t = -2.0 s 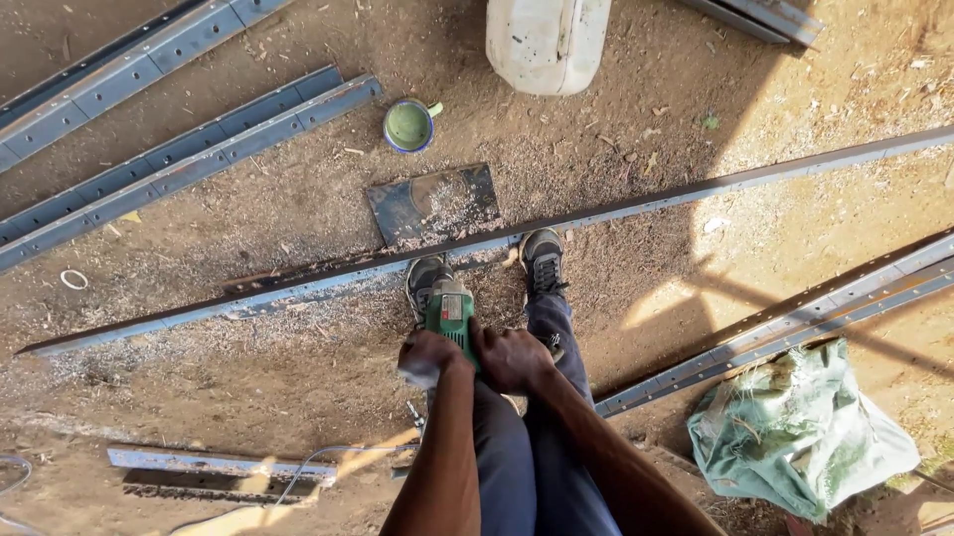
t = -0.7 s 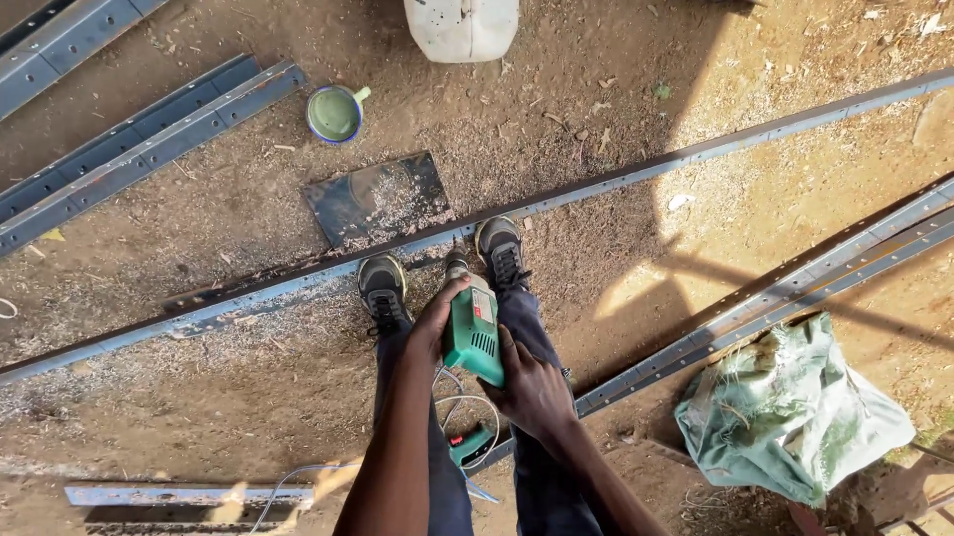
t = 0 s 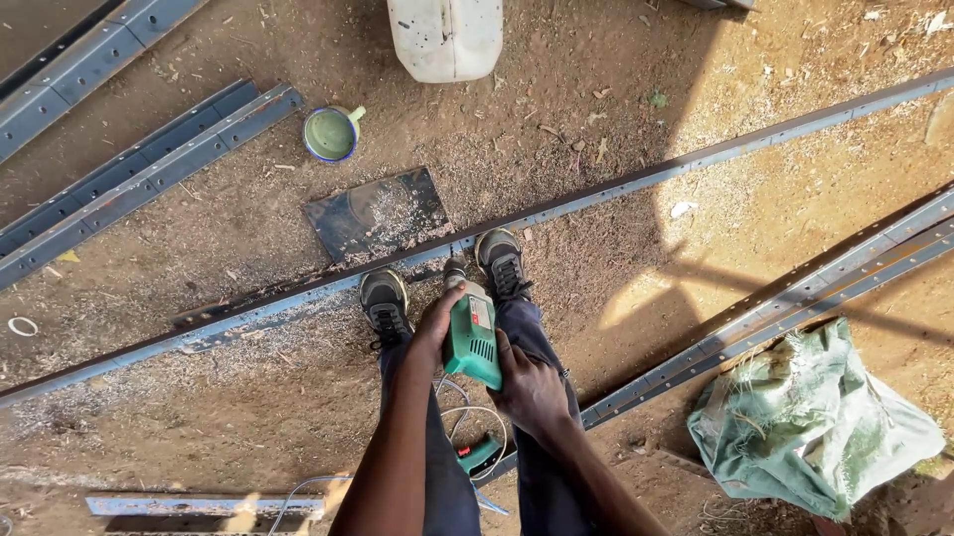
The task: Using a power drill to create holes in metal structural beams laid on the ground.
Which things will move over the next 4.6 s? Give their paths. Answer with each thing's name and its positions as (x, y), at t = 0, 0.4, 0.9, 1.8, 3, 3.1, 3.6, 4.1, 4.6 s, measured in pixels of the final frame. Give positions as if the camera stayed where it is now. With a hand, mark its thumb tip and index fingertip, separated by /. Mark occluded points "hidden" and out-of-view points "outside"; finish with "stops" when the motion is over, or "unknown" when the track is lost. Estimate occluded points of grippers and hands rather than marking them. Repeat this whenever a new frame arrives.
green power drill: (471, 331) (479, 313) (475, 305) (477, 303) (476, 294) (476, 295) (481, 290) (485, 293) (485, 300)
left hand: (477, 285)/(474, 296) (460, 314)/(459, 308) (440, 326)/(451, 320) (466, 323)/(476, 321) (464, 308)/(473, 310) (463, 309)/(473, 310) (468, 308)/(475, 311) (473, 315)/(482, 319) (472, 317)/(483, 321)
right hand: (496, 382)/(498, 325) (498, 378)/(504, 321) (501, 370)/(497, 316) (496, 364)/(498, 322) (498, 353)/(498, 302) (496, 354)/(499, 302) (502, 352)/(505, 302) (503, 359)/(506, 314) (496, 365)/(505, 320)

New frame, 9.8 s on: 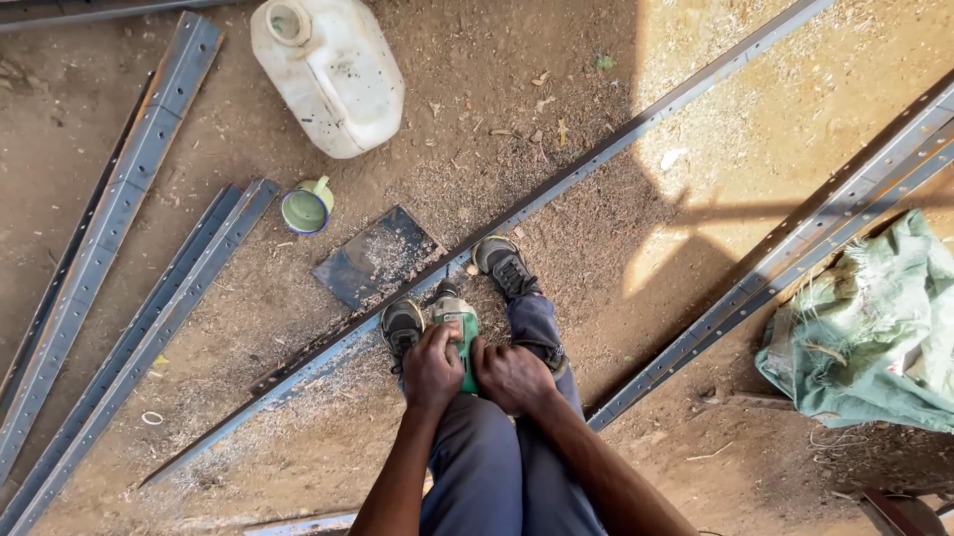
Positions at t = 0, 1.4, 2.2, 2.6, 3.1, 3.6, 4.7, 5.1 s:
green power drill: (456, 328) (462, 338) (426, 397) (342, 328) (332, 369) (425, 475) (380, 507) (364, 502)
long steel angle beam: (517, 213) (517, 213) (517, 213) (517, 213) (517, 213) (517, 213) (504, 204) (546, 179)
left hand: (446, 341)/(458, 339) (485, 319)/(452, 332) (432, 378)/(386, 380) (324, 313)/(291, 319) (339, 377)/(289, 367) (339, 489)/(362, 464) (353, 497)/(369, 475) (335, 488)/(353, 466)
right hand: (489, 370)/(477, 331) (486, 369)/(478, 338) (470, 437)/(447, 396) (394, 352)/(358, 307) (399, 419)/(371, 375) (492, 410)/(485, 383) (445, 265)/(438, 264) (494, 229)/(498, 219)

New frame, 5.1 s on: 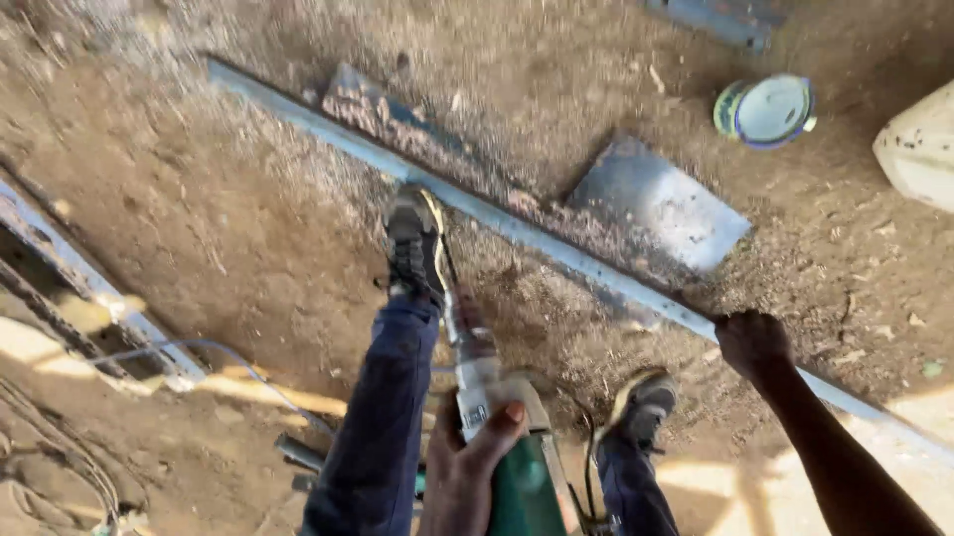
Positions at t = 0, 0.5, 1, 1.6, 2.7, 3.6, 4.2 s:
green power drill: (514, 454) (487, 447) (442, 428) (450, 400) (554, 355) (549, 332) (550, 327)
long steel angle beam: (708, 329) (683, 317) (690, 284) (746, 339) stops
left hand: (516, 390)/(508, 374) (475, 395)/(473, 378) (426, 386)/(433, 371) (336, 300)/(356, 308) (551, 269)/(553, 289) (561, 256)/(560, 278) (560, 250)/(559, 282)
right hand: (732, 331)/(743, 331) (520, 230)/(539, 208) (539, 217)/(529, 193) (528, 390)/(535, 391) (542, 427)/(600, 361) (548, 412)/(603, 349) (534, 396)/(601, 344)

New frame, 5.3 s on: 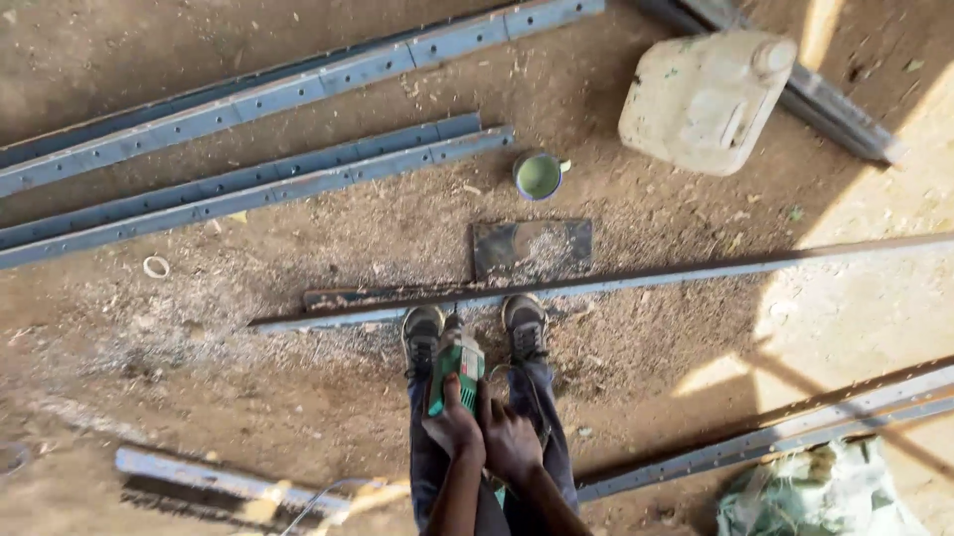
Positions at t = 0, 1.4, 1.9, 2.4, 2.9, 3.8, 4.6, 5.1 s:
left hand: (451, 377)/(446, 377) (406, 395)/(424, 387) (403, 394)/(420, 387) (403, 389)/(423, 379) stops
right hand: (480, 429)/(485, 380) (468, 435)/(470, 391) (462, 429)/(467, 388) (466, 426)/(465, 384) (483, 430)/(468, 381) (473, 432)/(480, 419) (484, 428)/(476, 385) (473, 434)/(471, 376)

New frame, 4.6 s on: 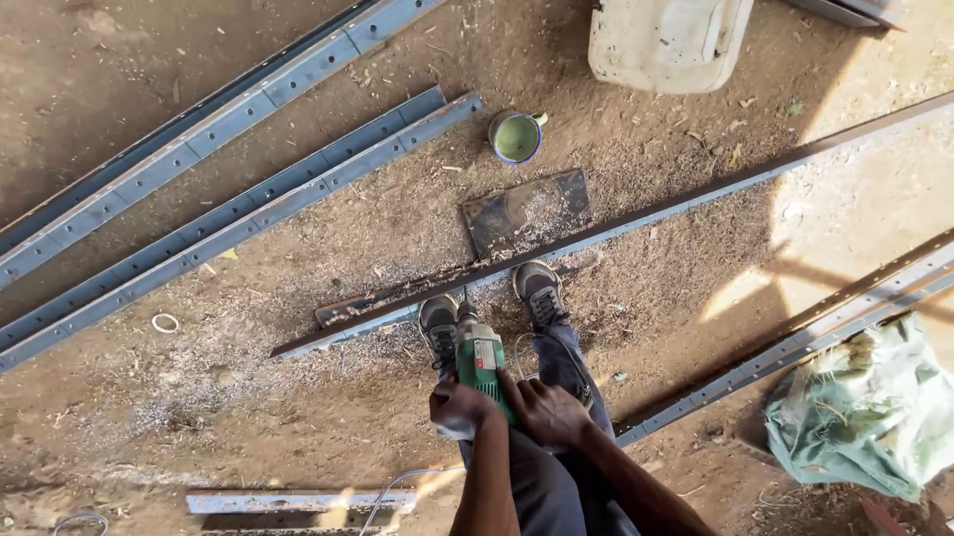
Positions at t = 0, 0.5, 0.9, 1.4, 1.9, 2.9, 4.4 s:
right hand: (521, 411)/(503, 372) (511, 421)/(496, 366) (500, 420)/(493, 366) (500, 417)/(491, 365) (504, 418)/(488, 365) (508, 420)/(487, 366) (516, 412)/(493, 359)

